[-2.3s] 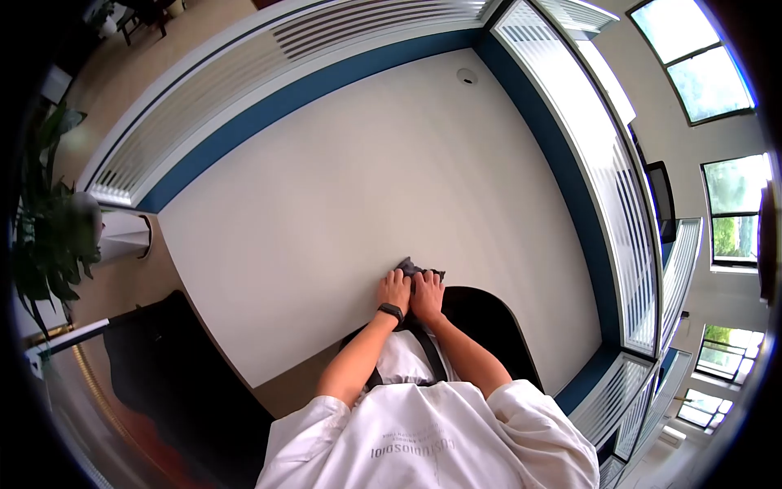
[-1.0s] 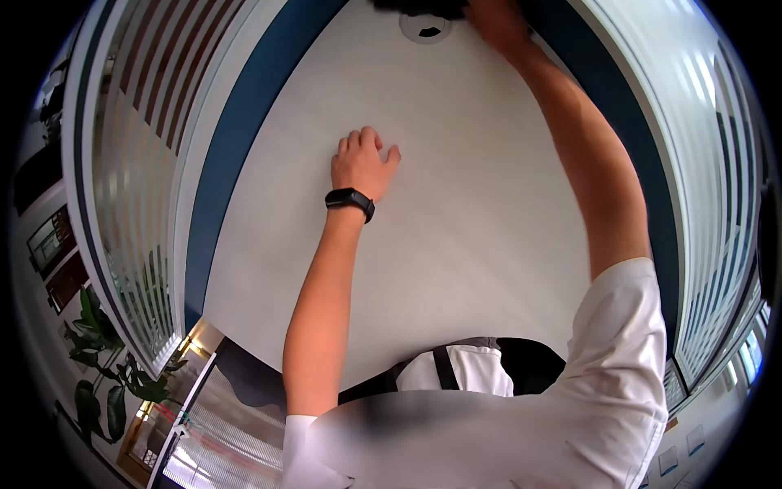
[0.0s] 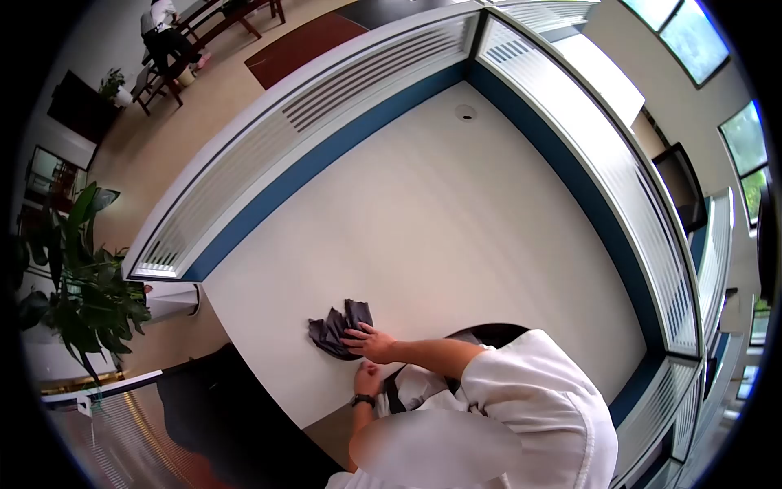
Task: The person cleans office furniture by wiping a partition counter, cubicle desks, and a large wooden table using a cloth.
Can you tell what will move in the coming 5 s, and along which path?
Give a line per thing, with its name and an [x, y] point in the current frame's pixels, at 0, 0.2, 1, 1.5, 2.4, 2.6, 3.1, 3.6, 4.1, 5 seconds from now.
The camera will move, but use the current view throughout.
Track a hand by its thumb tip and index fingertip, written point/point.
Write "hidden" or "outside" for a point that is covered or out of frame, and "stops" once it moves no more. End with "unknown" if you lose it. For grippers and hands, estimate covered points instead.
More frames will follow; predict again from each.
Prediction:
dark gray cleaning cloth: [341, 330] [358, 346] [582, 341] [521, 163] [594, 340] [590, 332] [578, 301] [599, 396] [611, 421] [584, 410]
left hand: [376, 366]/[371, 365] [364, 374]/[358, 373] [410, 330]/[406, 325] [397, 348]/[394, 346] [427, 283]/[426, 281] [407, 329]/[407, 327] [449, 421]/[446, 419] [580, 477]/[580, 473] [594, 488]/[591, 484] outside
right hand: [369, 356]/[349, 348] [388, 366]/[371, 364] [573, 350]/[583, 345] [499, 177]/[504, 163] [581, 331]/[591, 331] [576, 321]/[586, 323] [560, 318]/[568, 301] [607, 418]/[592, 407] [609, 446]/[600, 421] [576, 418]/[581, 406]

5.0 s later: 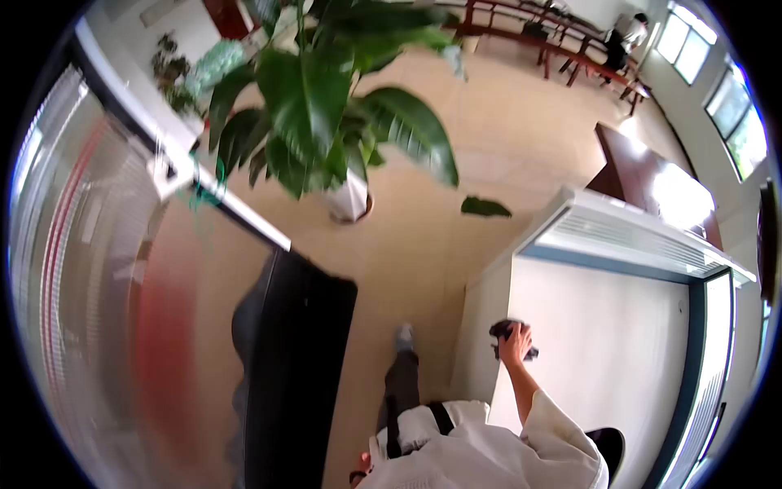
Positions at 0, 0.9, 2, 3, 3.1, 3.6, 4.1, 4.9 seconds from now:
dark gray cleaning cloth: [510, 336] [511, 328] hidden [622, 158] [624, 152] [621, 142] [607, 137] [617, 153]
left hand: [375, 451]/[375, 451] [461, 213]/[460, 215] unknown
right hand: [502, 340]/[511, 329] [498, 321]/[508, 322] unknown

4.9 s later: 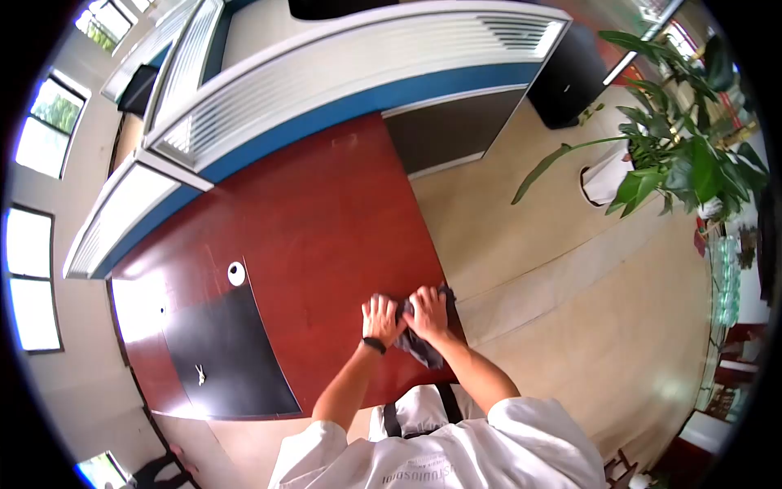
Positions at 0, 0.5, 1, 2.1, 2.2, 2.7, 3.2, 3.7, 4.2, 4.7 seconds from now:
dark gray cleaning cloth: [414, 329] [370, 183] [360, 165] [389, 375] [390, 375] [393, 365] [361, 302] [318, 181] [302, 158] [323, 277]
left hand: [402, 316]/[392, 302] [354, 159]/[344, 151] [344, 148]/[337, 138] [389, 401]/[379, 386] [394, 409]/[383, 391] [394, 402]/[387, 381] [369, 348]/[356, 315] [315, 228]/[313, 191] [296, 202]/[297, 168] [331, 324]/[320, 295]
right hand: [403, 312]/[411, 297] [357, 152]/[360, 139] [351, 145]/[351, 135] [396, 397]/[391, 379] [399, 404]/[395, 385] [396, 402]/[391, 377] [370, 351]/[357, 309] [320, 230]/[315, 183] [295, 205]/[297, 162] [334, 341]/[322, 292]

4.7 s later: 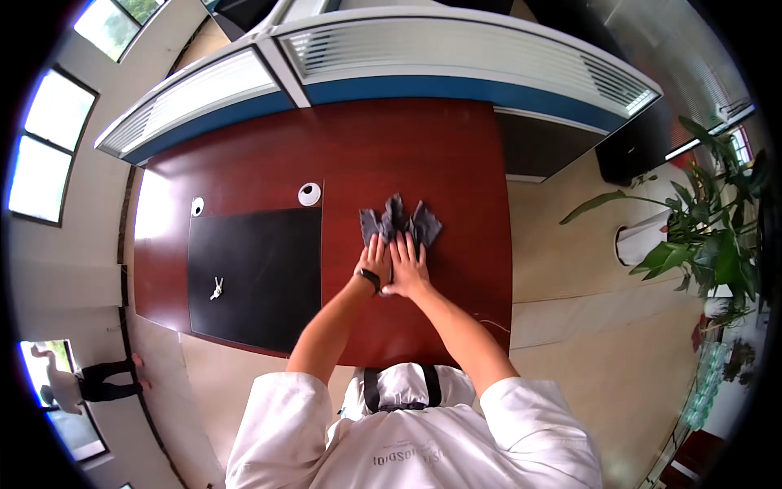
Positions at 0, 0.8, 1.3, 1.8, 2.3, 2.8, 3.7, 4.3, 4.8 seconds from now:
dark gray cleaning cloth: [400, 226] [386, 321] [368, 263] [365, 142] [357, 115] [327, 239] [318, 328] [301, 232] [306, 121]
left hand: [389, 274]/[388, 243] [374, 358]/[373, 336] [367, 299]/[359, 269] [353, 176]/[355, 146] [345, 157]/[346, 125] [333, 288]/[320, 252] [322, 356]/[315, 335] [299, 265]/[295, 239] [301, 147]/[298, 126]
right hand: [387, 291]/[394, 240] [374, 370]/[377, 333] [360, 328]/[361, 271] [345, 184]/[360, 143] [339, 155]/[351, 119] [319, 297]/[323, 256] [313, 369]/[311, 345] [291, 275]/[295, 243] [291, 154]/[300, 123]

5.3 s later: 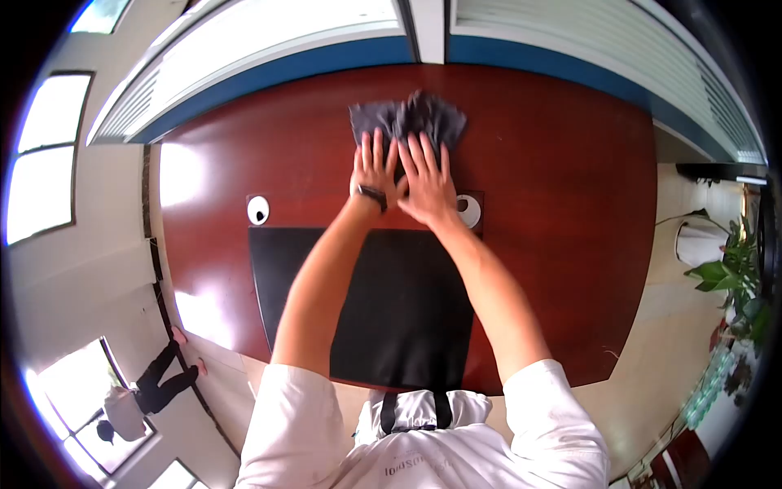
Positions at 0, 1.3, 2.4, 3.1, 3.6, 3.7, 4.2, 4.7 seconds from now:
dark gray cleaning cloth: [407, 123] [374, 360] [344, 349] [339, 273] [344, 105] [342, 87] [303, 136] [286, 290]
bunch of silver keys: hidden [325, 299] [469, 319] stops
left hand: [408, 181]/[393, 143] [330, 309]/[322, 292] [335, 373]/[338, 359] [337, 302]/[345, 278] [339, 132]/[349, 104] [336, 110]/[343, 83] [298, 177]/[298, 144] [292, 329]/[284, 304]
right hand: [398, 193]/[403, 146] [366, 386]/[368, 371] [333, 371]/[338, 356] [329, 301]/[337, 280] [323, 140]/[337, 112] [321, 116]/[334, 90] [290, 179]/[293, 152] [287, 328]/[283, 308]

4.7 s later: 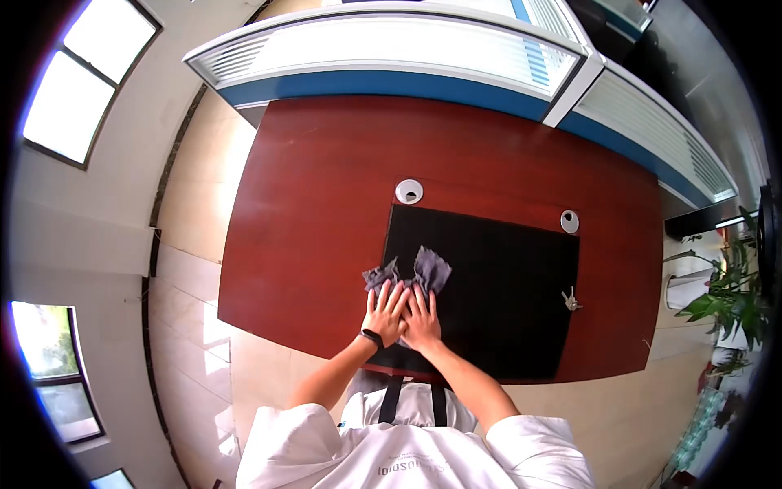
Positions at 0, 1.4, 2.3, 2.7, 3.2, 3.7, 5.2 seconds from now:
dark gray cleaning cloth: [409, 276] [387, 152] [364, 165] [303, 311] [307, 311] [323, 235] [248, 272]
left hand: [404, 321]/[406, 290] [366, 165]/[383, 148] [348, 195]/[357, 169] [309, 343]/[303, 317] [309, 348]/[304, 322] [315, 259]/[323, 234] [220, 301]/[219, 293]
right hand: [397, 320]/[400, 297] [365, 166]/[381, 149] [347, 195]/[353, 175] [305, 346]/[303, 323] [306, 349]/[303, 327] [308, 260]/[319, 240] [259, 263]/[255, 256]

